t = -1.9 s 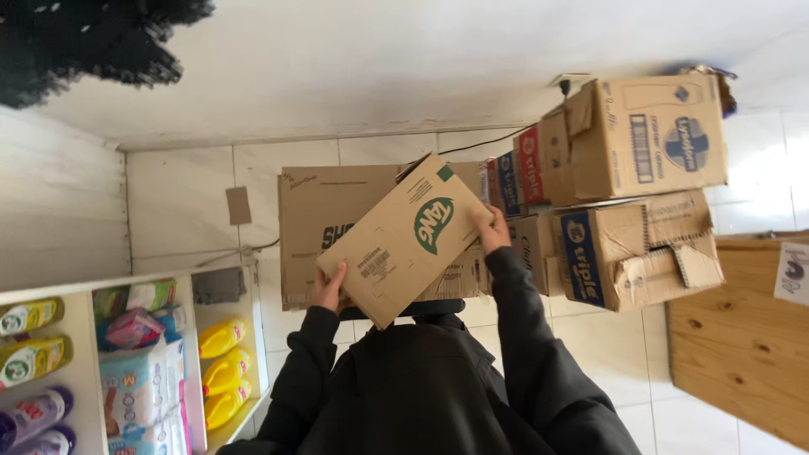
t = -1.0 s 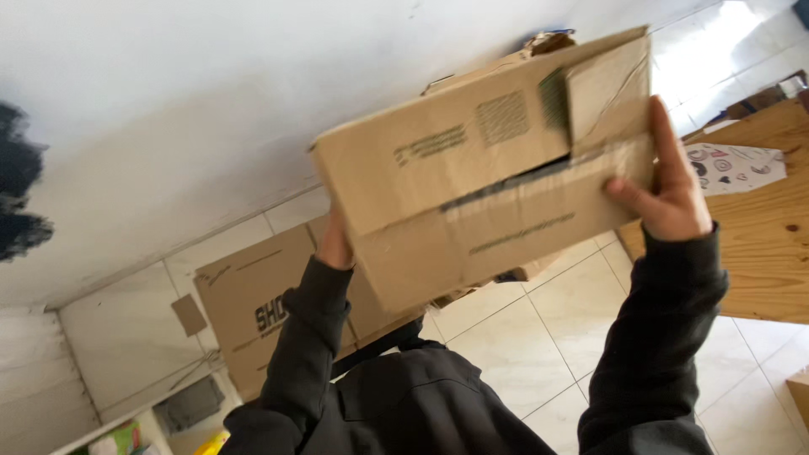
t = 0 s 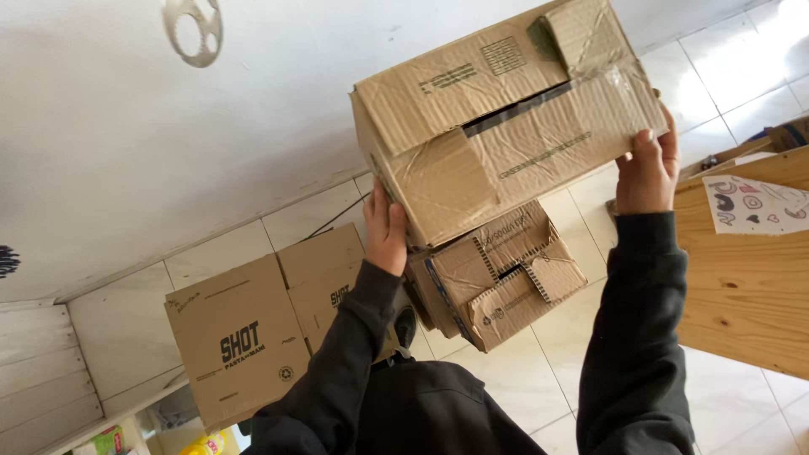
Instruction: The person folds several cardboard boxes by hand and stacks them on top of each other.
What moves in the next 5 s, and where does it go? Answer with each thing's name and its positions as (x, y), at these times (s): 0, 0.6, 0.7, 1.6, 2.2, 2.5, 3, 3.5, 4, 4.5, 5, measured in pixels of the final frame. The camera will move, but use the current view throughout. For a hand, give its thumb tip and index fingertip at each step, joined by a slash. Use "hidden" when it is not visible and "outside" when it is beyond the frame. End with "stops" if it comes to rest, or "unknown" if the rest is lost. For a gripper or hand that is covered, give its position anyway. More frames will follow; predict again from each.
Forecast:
Tang cardboard box: (506, 124) (483, 130) stops
SHOT cardboard box: (272, 326) (272, 326) (272, 326) (272, 326) (272, 326) (272, 326) (264, 310) (204, 278) (222, 364) (263, 351) (263, 324)
left hand: (393, 208)/(375, 178) (369, 201)/(350, 178) (366, 200)/(346, 176) (383, 329)/(370, 267) (324, 375)/(305, 330) (319, 379)/(307, 330) (268, 351)/(269, 336) (98, 327)/(100, 324) (32, 337)/(37, 323) (171, 305)/(169, 301) (174, 301)/(172, 296)
right hand: (642, 135)/(651, 106) (640, 134)/(629, 103) (649, 130)/(636, 98) (389, 299)/(327, 286) (326, 314)/(332, 318) (318, 324)/(330, 325) (368, 343)/(412, 295) (311, 327)/(332, 293) (322, 285)/(327, 278) (321, 304)/(317, 255) (317, 413)/(269, 375)

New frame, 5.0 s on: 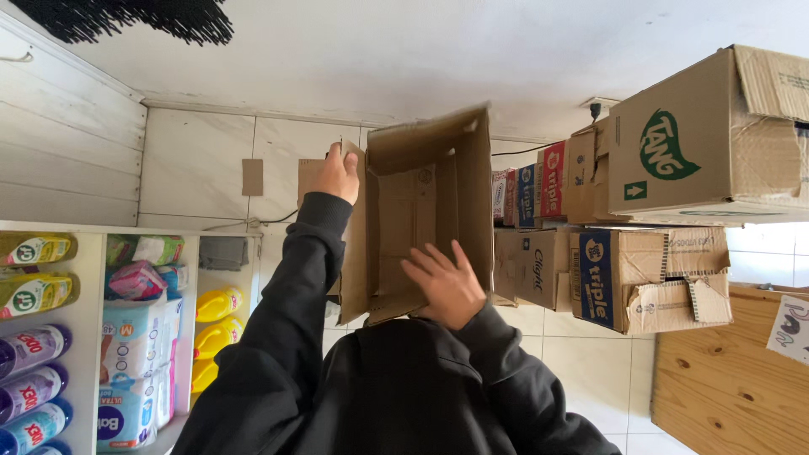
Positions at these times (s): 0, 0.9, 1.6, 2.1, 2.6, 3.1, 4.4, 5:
left hand: (350, 156)/(339, 152) (357, 145)/(349, 139) (351, 212)/(342, 188) (368, 242)/(364, 211) (380, 258)/(371, 217) (368, 252)/(353, 211) (405, 243)/(412, 209) (434, 193)/(443, 165)
right hand: (427, 318)/(403, 264) (451, 320)/(445, 305) (406, 280)/(419, 273) (437, 248)/(453, 223) (423, 188)/(448, 135) (417, 232)/(432, 217) (435, 229)/(441, 232) (479, 213)/(486, 175)

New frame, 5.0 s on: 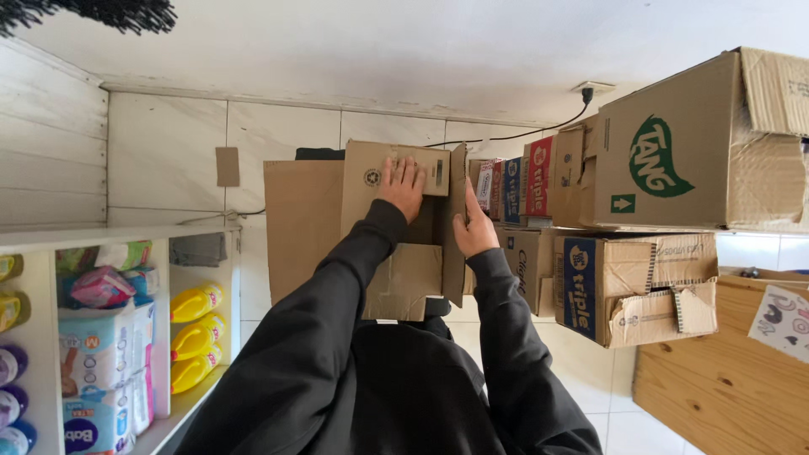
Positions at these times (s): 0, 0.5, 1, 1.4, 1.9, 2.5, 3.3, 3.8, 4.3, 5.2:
SHOT cardboard box: (407, 225) (403, 226) (399, 226) (399, 227) (399, 228) (391, 228) (402, 227) (434, 234) (427, 221) (404, 232)
left hand: (415, 190)/(423, 160) (421, 170)/(407, 172) (409, 232)/(400, 225) (389, 232)/(374, 221) (404, 228)/(397, 215) (392, 273)/(386, 226) (367, 243)/(336, 221) (372, 259)/(357, 244) (285, 226)/(348, 245) (402, 257)/(353, 204)
right hand: (459, 218)/(467, 177) (416, 233)/(411, 196) (409, 254)/(401, 238) (380, 275)/(381, 252) (392, 300)/(396, 282) (391, 295)/(387, 285) (430, 229)/(464, 215) (506, 228)/(492, 236) (506, 241)/(498, 220) (410, 310)/(406, 269)

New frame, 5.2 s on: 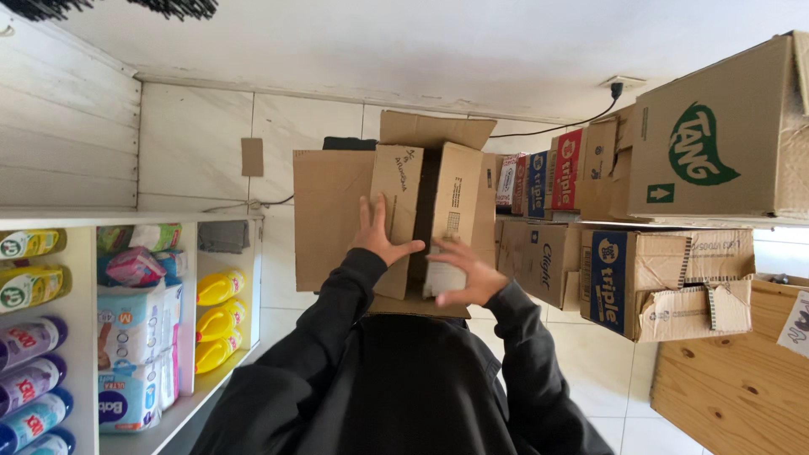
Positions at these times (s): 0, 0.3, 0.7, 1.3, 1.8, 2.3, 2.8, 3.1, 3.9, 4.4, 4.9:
SHOT cardboard box: (427, 217) (427, 219) (427, 217) (424, 216) (425, 217) (424, 220) (423, 220) (422, 219) (421, 222) (413, 223) (411, 224)
left hand: (425, 242)/(376, 189) (422, 245)/(380, 199) (394, 188)/(367, 155) (421, 187)/(425, 175) (418, 177)/(439, 165) (411, 182)/(432, 170) (412, 187)/(433, 178) (413, 210)/(427, 192) (411, 308)/(439, 301) (420, 278)/(417, 268) (427, 301)/(425, 296)
right hand: (431, 295)/(427, 255) (429, 323)/(422, 276) (433, 258)/(446, 232) (421, 212)/(457, 186) (443, 186)/(464, 174) (467, 161)/(488, 156) (495, 158)/(512, 166) (429, 210)/(474, 162) (468, 204)/(474, 178) (435, 227)/(443, 192) (420, 253)/(440, 209)

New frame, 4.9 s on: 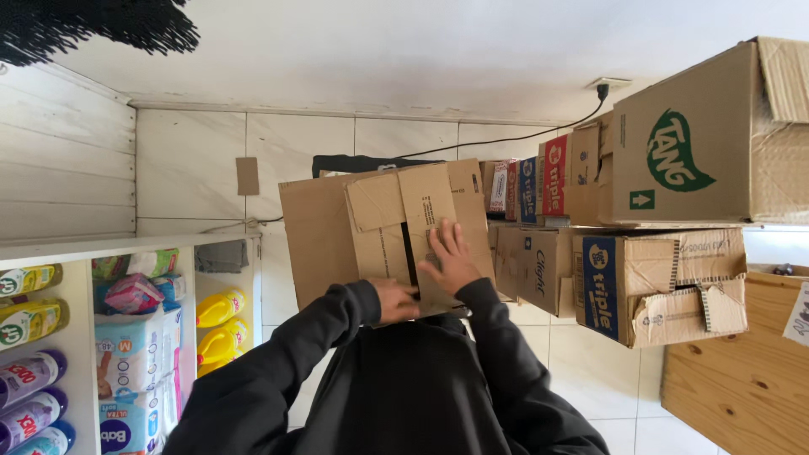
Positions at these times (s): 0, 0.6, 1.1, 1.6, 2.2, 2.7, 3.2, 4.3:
SHOT cardboard box: (404, 240) (401, 236) (399, 238) (398, 238) (391, 237) (394, 240) (396, 237) (444, 234)
left hand: (424, 318)/(423, 312) (429, 283)/(398, 285) (382, 304)/(378, 292) (375, 309)/(371, 296) (400, 309)/(392, 287) (404, 314)/(400, 292) (382, 256)/(335, 245) (400, 248)/(362, 204)
right hand: (416, 269)/(433, 224) (413, 289)/(426, 275) (413, 293)/(430, 273) (413, 286)/(430, 269) (394, 289)/(385, 268) (399, 293)/(390, 264) (427, 240)/(456, 219) (508, 268)/(509, 258)

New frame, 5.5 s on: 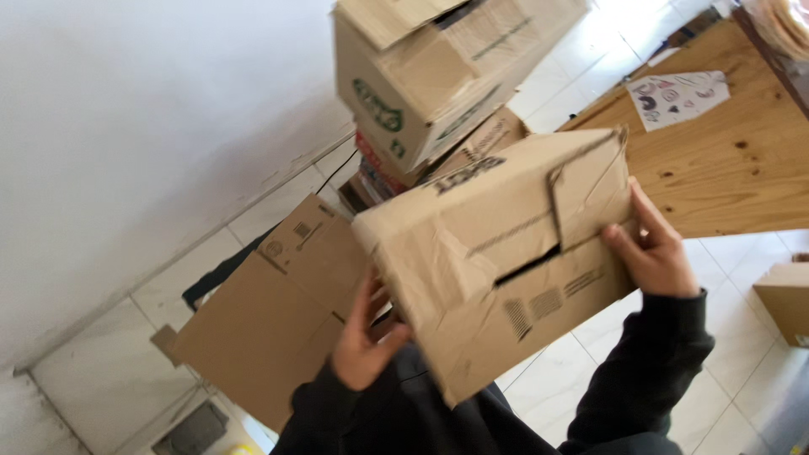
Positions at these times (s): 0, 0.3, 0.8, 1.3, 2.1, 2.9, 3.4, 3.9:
SHOT cardboard box: (499, 259) (545, 190) (540, 158) (524, 164) (533, 175) stops
left hand: (394, 320)/(366, 270) (486, 288)/(440, 220) (514, 256)/(448, 206) (502, 256)/(444, 206) (460, 217)/(392, 171) (308, 262)/(297, 248) (348, 340)/(329, 311) (324, 341)/(324, 329)
right hand: (607, 229)/(624, 187) (645, 154)/(666, 142) (613, 103)/(625, 90) (587, 116)/(602, 99) (518, 201)/(539, 123) (367, 226)/(300, 253) (344, 288)/(343, 301) (364, 314)/(380, 324)

